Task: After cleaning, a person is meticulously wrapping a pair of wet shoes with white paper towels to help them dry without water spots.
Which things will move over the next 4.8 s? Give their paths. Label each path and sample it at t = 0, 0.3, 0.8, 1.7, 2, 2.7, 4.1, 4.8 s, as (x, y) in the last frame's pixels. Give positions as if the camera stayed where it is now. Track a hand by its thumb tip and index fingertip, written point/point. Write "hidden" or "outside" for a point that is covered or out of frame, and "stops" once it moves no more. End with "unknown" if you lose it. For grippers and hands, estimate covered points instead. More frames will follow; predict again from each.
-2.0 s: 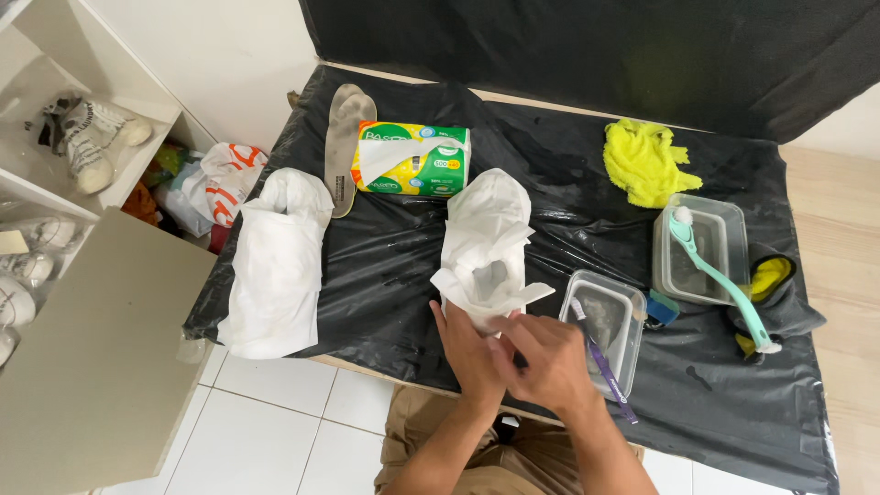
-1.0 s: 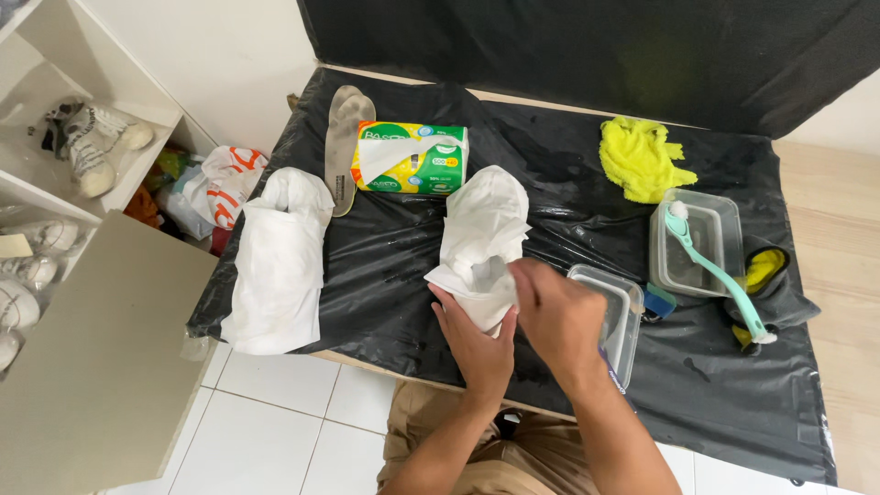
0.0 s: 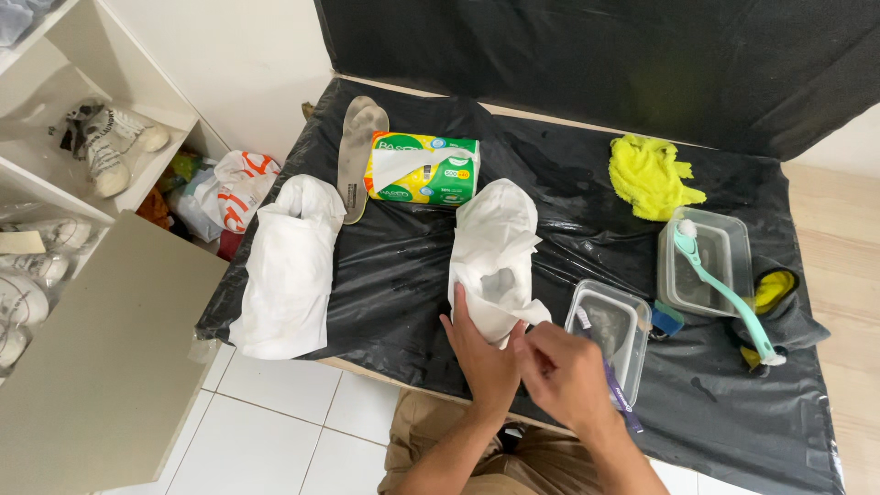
paper-wrapped shoe with grey lining: (494, 261) (495, 258) (492, 259) (494, 258) (497, 260) (499, 259) (495, 248) (494, 243)
left hand: (521, 328)/(461, 295) (523, 326)/(464, 295) (476, 339)/(487, 307) (500, 338)/(486, 316) (497, 349)/(474, 320) (499, 351)/(478, 317) (460, 302)/(473, 255) (405, 292)/(460, 249)
right hand: (529, 343)/(535, 363) (513, 332)/(521, 303) (494, 352)/(501, 317) (491, 343)/(508, 322) (490, 345)/(504, 327) (492, 343)/(499, 318) (551, 284)/(534, 248) (470, 283)/(488, 255)

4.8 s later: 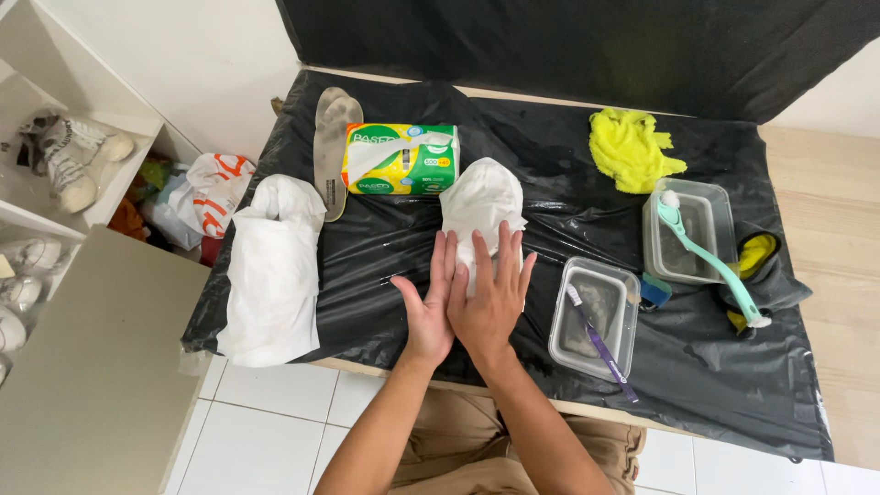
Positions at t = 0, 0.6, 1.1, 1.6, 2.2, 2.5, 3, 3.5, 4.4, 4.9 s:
paper-wrapped shoe with grey lining: (481, 231) (491, 236) (488, 247) (487, 245) (491, 246) (491, 244) (491, 247) (493, 245) (497, 251) (485, 287)
left hand: (395, 290)/(447, 240) (455, 267)/(455, 233) (485, 268)/(469, 209) (475, 263)/(468, 218) (478, 264)/(468, 216) (473, 262)/(465, 219) (475, 266)/(461, 218) (478, 237)/(477, 213) (443, 228)/(456, 202) (439, 131)/(436, 125)
right hand: (460, 274)/(476, 244) (522, 254)/(507, 225) (505, 264)/(478, 218) (506, 260)/(480, 212) (505, 263)/(481, 217) (502, 258)/(485, 220) (507, 256)/(485, 214) (498, 234)/(476, 225) (540, 233)/(516, 212) (586, 247)/(574, 215)

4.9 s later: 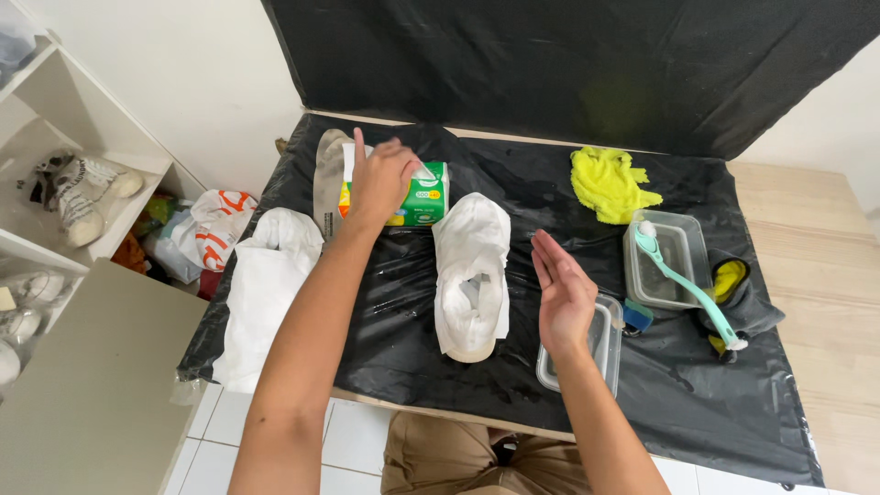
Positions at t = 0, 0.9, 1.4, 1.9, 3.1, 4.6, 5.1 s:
paper-wrapped shoe with grey lining: (470, 275) (470, 275) (470, 275) (470, 275) (470, 275) (475, 304) (476, 303)
white paper towel sheet: (389, 168) (480, 272) (478, 268) (479, 251) (468, 258) stops
left hand: (425, 169)/(422, 164) (414, 183)/(419, 181) (427, 212)/(417, 185) (434, 225)/(422, 185) (422, 261)/(404, 256) (464, 265)/(448, 239) (460, 266)/(447, 238)
right hand: (561, 274)/(549, 245) (553, 252)/(518, 238) (504, 247)/(503, 242) (512, 238)/(513, 239) (503, 232)/(505, 235) (475, 267)/(484, 230) (482, 267)/(484, 232)

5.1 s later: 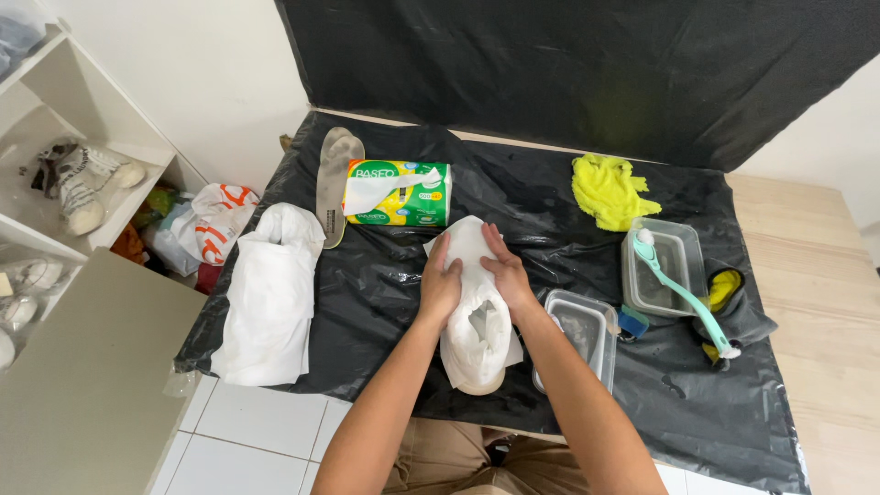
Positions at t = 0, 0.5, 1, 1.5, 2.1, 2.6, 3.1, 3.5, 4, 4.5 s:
small clear plastic container: (579, 342) (579, 342) (579, 342) (579, 342) (579, 342) (579, 342) (576, 351) (587, 284) (554, 214) (550, 199)
purple toothbrush: hidden hidden hidden (584, 377) (584, 377) (584, 377) (583, 373) (594, 306) (560, 226) (554, 207)
left hand: (460, 268)/(449, 240) (455, 264)/(446, 237) (460, 274)/(460, 247) (454, 282)/(456, 261) (464, 334)/(459, 276) (542, 350)/(539, 301) (539, 371)/(536, 349) (554, 291)/(543, 293) (525, 216)/(520, 226) (530, 204)/(518, 204)
right hand: (482, 270)/(485, 235) (484, 265)/(482, 232) (483, 275)/(463, 267) (493, 282)/(478, 261) (488, 330)/(477, 275) (633, 372)/(631, 368) (614, 376)/(600, 377) (623, 322)/(610, 316) (583, 244)/(572, 240) (576, 218)/(572, 223)

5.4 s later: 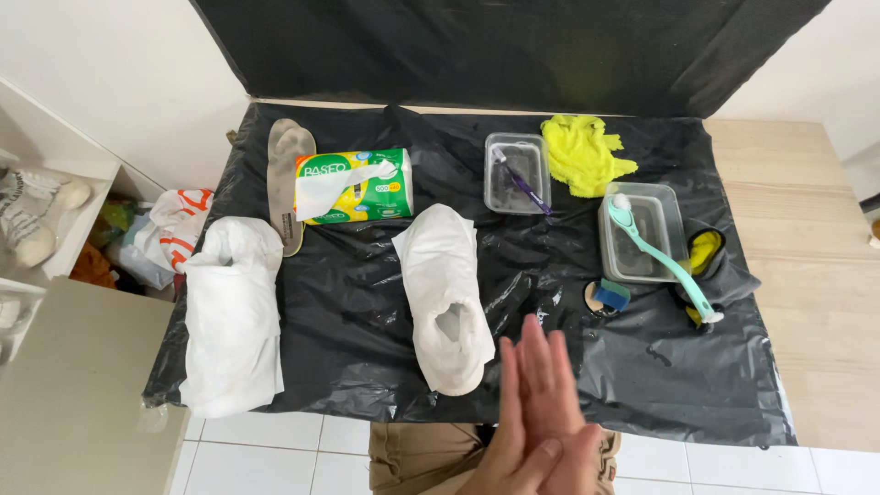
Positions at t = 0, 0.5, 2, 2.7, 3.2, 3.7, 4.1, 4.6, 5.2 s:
paper-wrapped shoe with blue lining: (232, 315) (232, 315) (232, 315) (232, 315) (238, 314) (324, 370) (498, 296) (529, 323) (580, 329)
dark grey and yellow cloth: (715, 272) (717, 281) (781, 325) (736, 320) stops
left hand: (542, 447)/(512, 368) (534, 470)/(552, 431) (425, 376)/(431, 352) (409, 380)/(425, 361) (359, 376)/(378, 367) (385, 406)/(390, 299) (454, 350)/(490, 296) (477, 303)/(554, 305) (489, 352)/(505, 314)
right hand: (610, 437)/(554, 344) (712, 276)/(740, 242) (822, 305)/(836, 301) (266, 288)/(257, 257) (208, 299)/(221, 288) (412, 329)/(459, 347) (760, 370)/(662, 288) (616, 466)/(584, 296) (625, 366)/(620, 299)

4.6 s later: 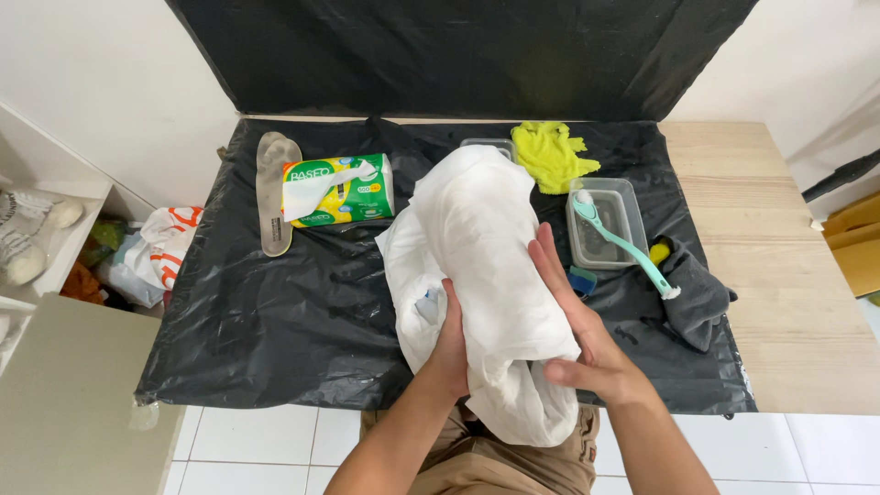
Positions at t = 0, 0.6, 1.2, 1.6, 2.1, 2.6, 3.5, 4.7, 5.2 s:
paper-wrapped shoe with blue lining: (495, 289) (544, 297) (495, 291) (487, 281) (499, 270) (488, 280) (485, 278) (511, 268) (501, 271)
white paper towel sheet: (407, 257) (407, 257) (412, 250) (413, 248) (414, 245) (414, 245) (412, 247) (415, 237) (409, 232)
left hand: (448, 274)/(519, 276) (458, 312)/(476, 288) (426, 316)/(380, 270) (411, 320)/(389, 271) (511, 340)/(488, 287) (502, 348)/(459, 307) (393, 317)/(394, 296) (384, 312)/(452, 261) (372, 312)/(432, 275)
right hand: (560, 379)/(533, 251) (581, 321)/(576, 267) (521, 288)/(518, 260) (511, 278)/(505, 251) (530, 281)/(522, 252) (515, 299)/(503, 255) (453, 315)/(493, 338) (467, 337)/(529, 355) (564, 294)/(559, 240)

